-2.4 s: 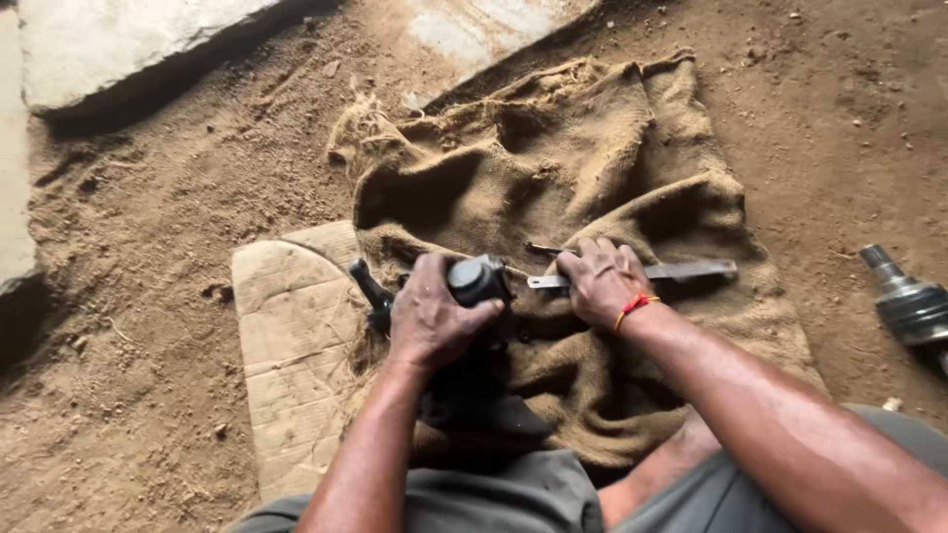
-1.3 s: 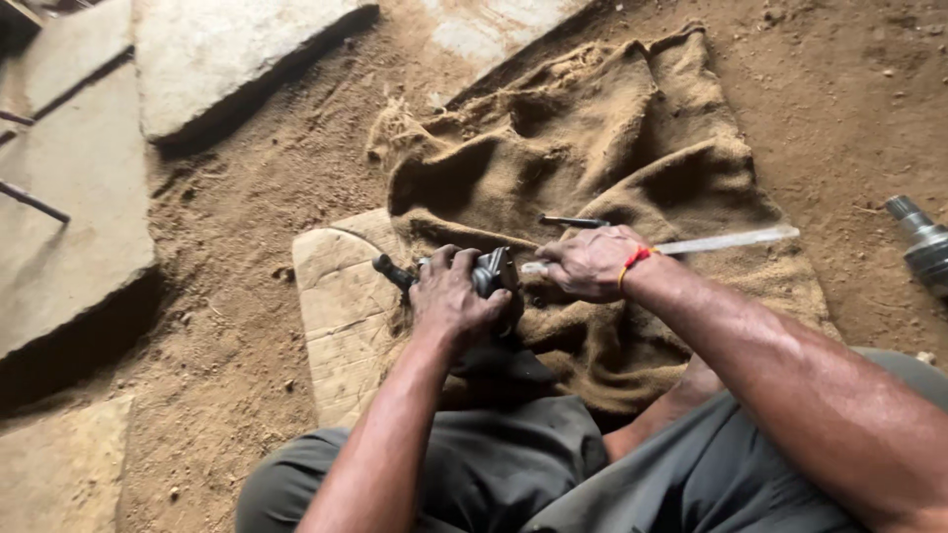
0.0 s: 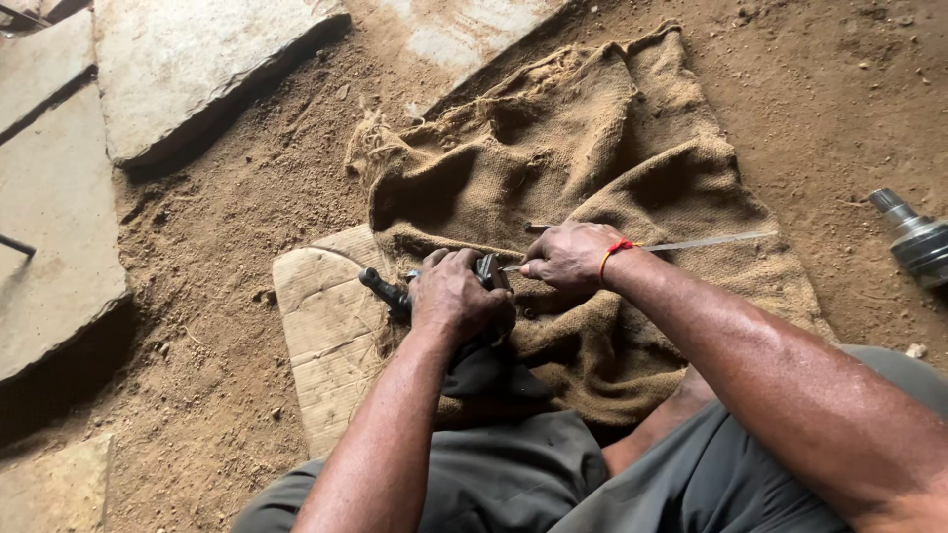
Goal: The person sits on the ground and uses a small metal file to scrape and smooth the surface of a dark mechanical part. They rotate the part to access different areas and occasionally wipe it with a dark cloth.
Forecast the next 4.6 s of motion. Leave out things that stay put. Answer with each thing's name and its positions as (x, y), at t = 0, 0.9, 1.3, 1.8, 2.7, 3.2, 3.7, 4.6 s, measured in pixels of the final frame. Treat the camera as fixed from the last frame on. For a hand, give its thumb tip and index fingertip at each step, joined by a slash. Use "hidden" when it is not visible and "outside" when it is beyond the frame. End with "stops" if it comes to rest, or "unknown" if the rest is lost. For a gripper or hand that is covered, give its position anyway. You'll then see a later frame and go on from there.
long flat metal file blade: (640, 250) (631, 272) (627, 292) (638, 274) (635, 294) (637, 224) (633, 288) (611, 259)
right hand: (524, 272)/(528, 263) (511, 274)/(539, 268) (512, 285)/(525, 293) (516, 287)/(526, 278) (509, 276)/(524, 283) (516, 269)/(518, 265) (526, 287)/(523, 279) (502, 265)/(531, 268)

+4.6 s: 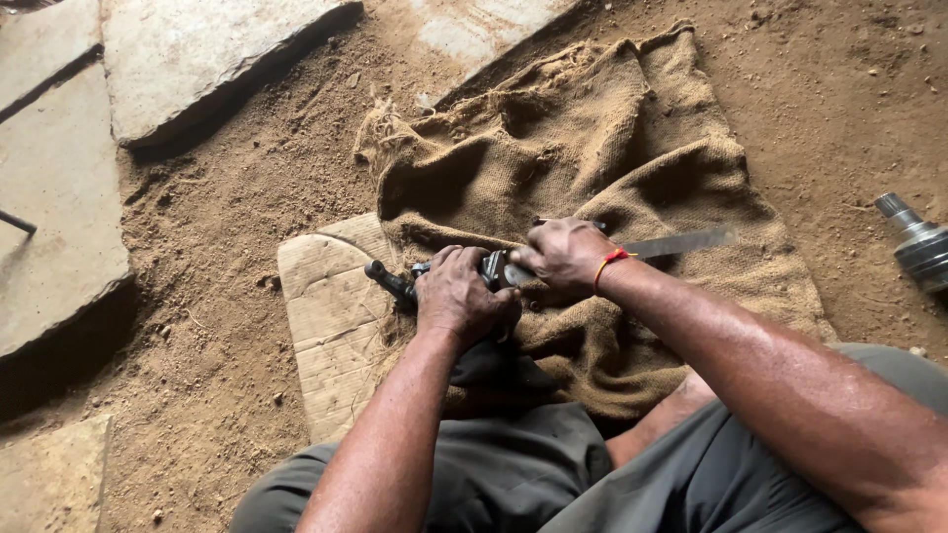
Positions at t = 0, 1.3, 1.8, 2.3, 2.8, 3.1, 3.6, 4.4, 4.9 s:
long flat metal file blade: (621, 253) (653, 252) (652, 254) (648, 263) (639, 236) (648, 269) (641, 239) (641, 288) (654, 203)
right hand: (511, 257)/(540, 260) (531, 266)/(533, 258) (528, 267)/(530, 258) (521, 264)/(540, 270) (531, 269)/(520, 257) (515, 266)/(533, 273) (522, 261)/(535, 258) (516, 263)/(519, 268) (524, 265)/(524, 251)

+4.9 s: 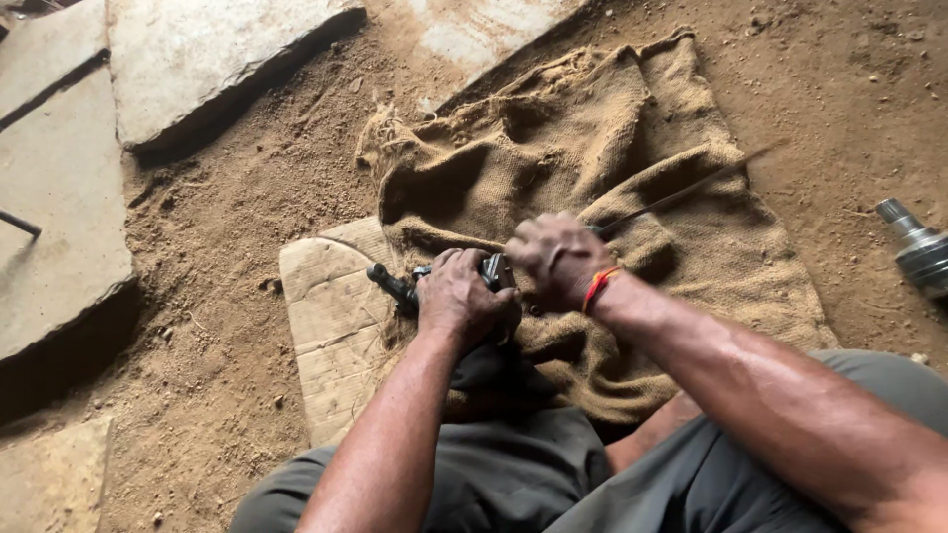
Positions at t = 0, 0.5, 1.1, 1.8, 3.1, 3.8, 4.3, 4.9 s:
long flat metal file blade: (652, 207) (684, 284) stops
right hand: (523, 268)/(522, 255) (539, 314)/(537, 309) (521, 270)/(505, 261) (512, 272)/(512, 263) (504, 259)/(532, 281) (494, 295)/(528, 280) (498, 290)/(526, 283) (498, 291)/(524, 288)

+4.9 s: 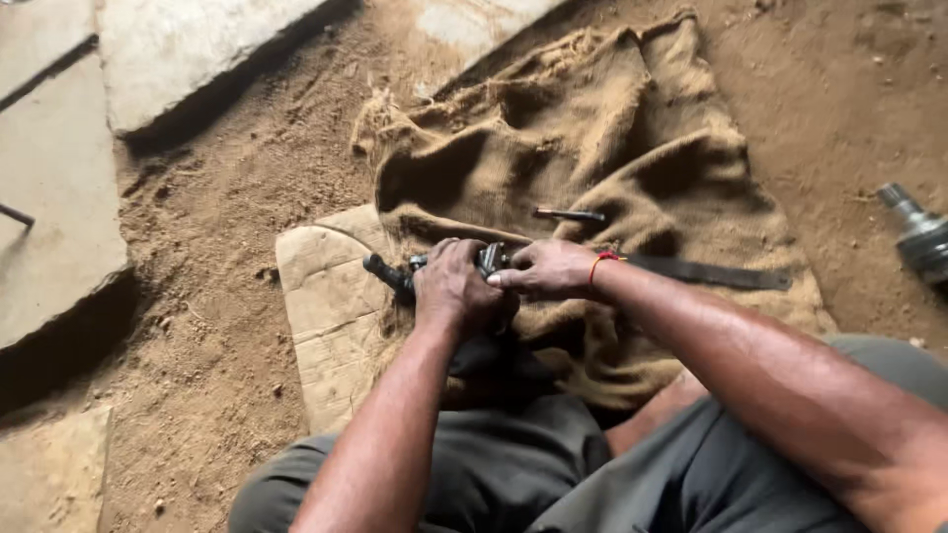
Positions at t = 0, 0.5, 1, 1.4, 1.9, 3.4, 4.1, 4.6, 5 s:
black metal mechanical housing with lever arm: (458, 277) (462, 288) (459, 291) (459, 290) (460, 284) (479, 263) (480, 252) stops
left hand: (501, 285)/(483, 251) (509, 295)/(482, 258) (509, 297)/(481, 262) (510, 297)/(485, 264) (502, 240)/(468, 235) (424, 266)/(428, 273) (419, 255)/(425, 268) stops
right hand: (493, 290)/(519, 287) (504, 263)/(517, 276) (501, 263)/(513, 274) (503, 267)/(509, 273) (532, 255)/(537, 259) (531, 269)/(532, 269) (542, 250)/(547, 268) (560, 242)/(552, 262) (554, 241)/(548, 259)

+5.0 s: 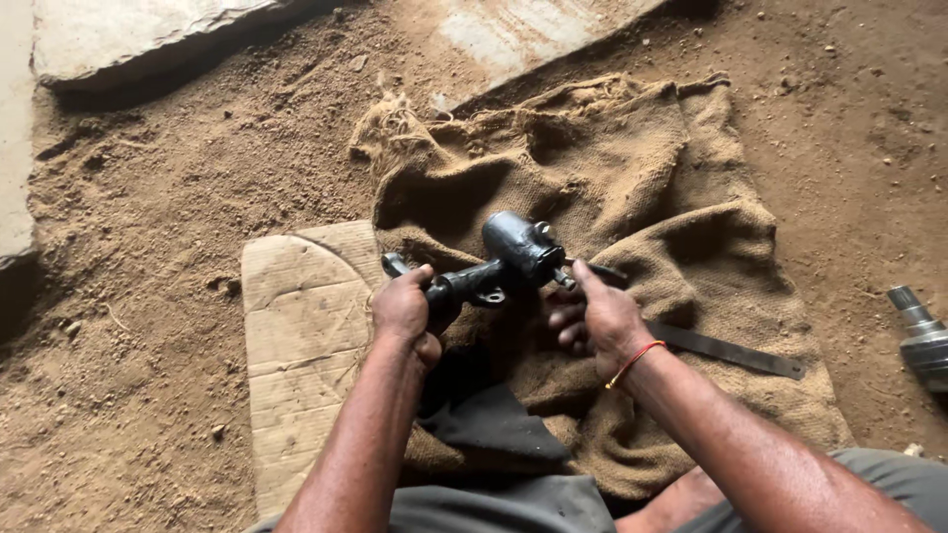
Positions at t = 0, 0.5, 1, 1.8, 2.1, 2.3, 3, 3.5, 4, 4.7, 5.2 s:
black metal mechanical housing with lever arm: (492, 269) (492, 266) (490, 266) (498, 266) (498, 268) (498, 267) (497, 276) (500, 280) (489, 283) (468, 309) (463, 294)
left hand: (427, 263)/(427, 275) (433, 265)/(427, 263) (447, 265)/(431, 261) (455, 266)/(435, 269) (452, 265)/(436, 265) (451, 266)/(435, 266) (440, 271)/(428, 266) (437, 271)/(427, 261) (425, 270)/(418, 266) (526, 271)/(484, 233) (510, 245)/(493, 243)
right hand: (576, 269)/(563, 286) (560, 264)/(557, 286) (567, 255)/(558, 282) (558, 282)/(582, 283) (564, 277)/(559, 294) (564, 279)/(571, 293) (551, 301)/(563, 309) (537, 326)/(549, 325) (527, 330)/(526, 327) (535, 327)/(548, 327) (518, 284)/(516, 294)

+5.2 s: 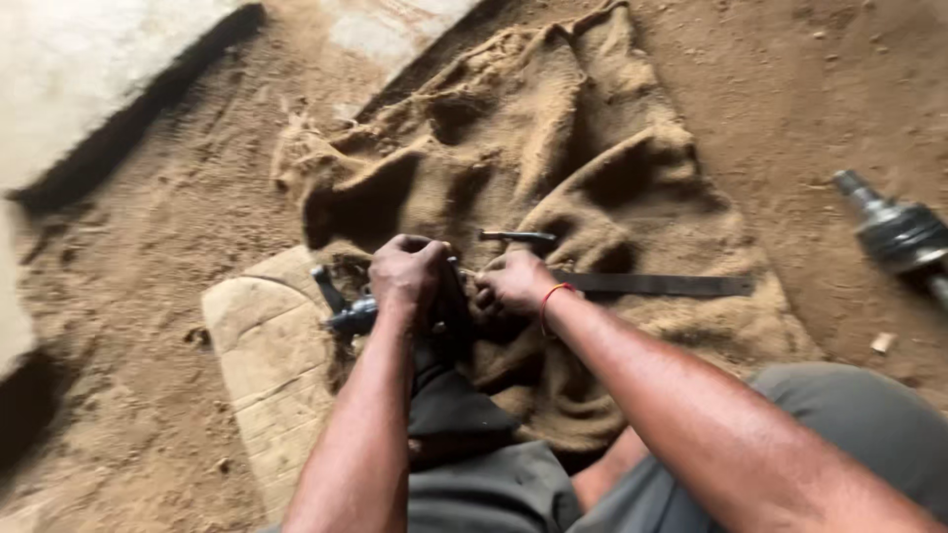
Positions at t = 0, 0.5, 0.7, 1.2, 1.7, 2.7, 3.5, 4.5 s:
black metal mechanical housing with lever arm: (412, 308) (412, 304) (411, 303) (410, 303) (410, 302) (409, 338) (416, 339) (417, 335)
long flat metal file blade: (644, 284) (644, 284) (644, 284) (644, 284) (644, 284) (660, 267) (629, 292) (624, 294)
left hand: (443, 249)/(431, 250) (432, 246)/(427, 252) (432, 245)/(424, 252) (431, 246)/(426, 252) (434, 245)/(427, 251) (428, 331)/(414, 303) (471, 332)/(433, 294) (469, 330)/(435, 295)
right hand: (476, 279)/(480, 288) (455, 273)/(461, 282) (456, 273)/(467, 284) (456, 271)/(463, 282) (463, 273)/(460, 269) (576, 254)/(556, 248) (504, 318)/(503, 305) (500, 315)/(500, 299)

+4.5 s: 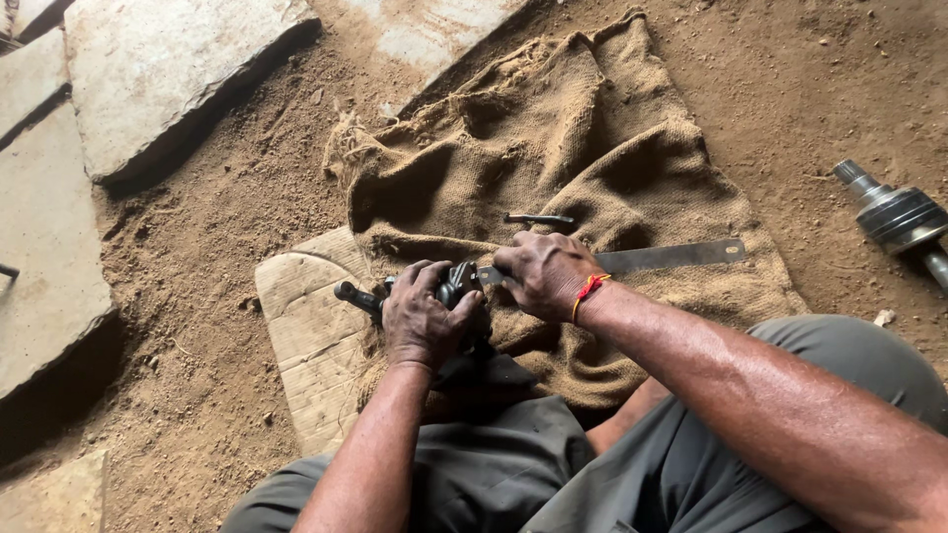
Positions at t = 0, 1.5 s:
long flat metal file blade: (612, 262) (638, 231)
right hand: (504, 283)/(505, 270) (514, 261)/(526, 259)

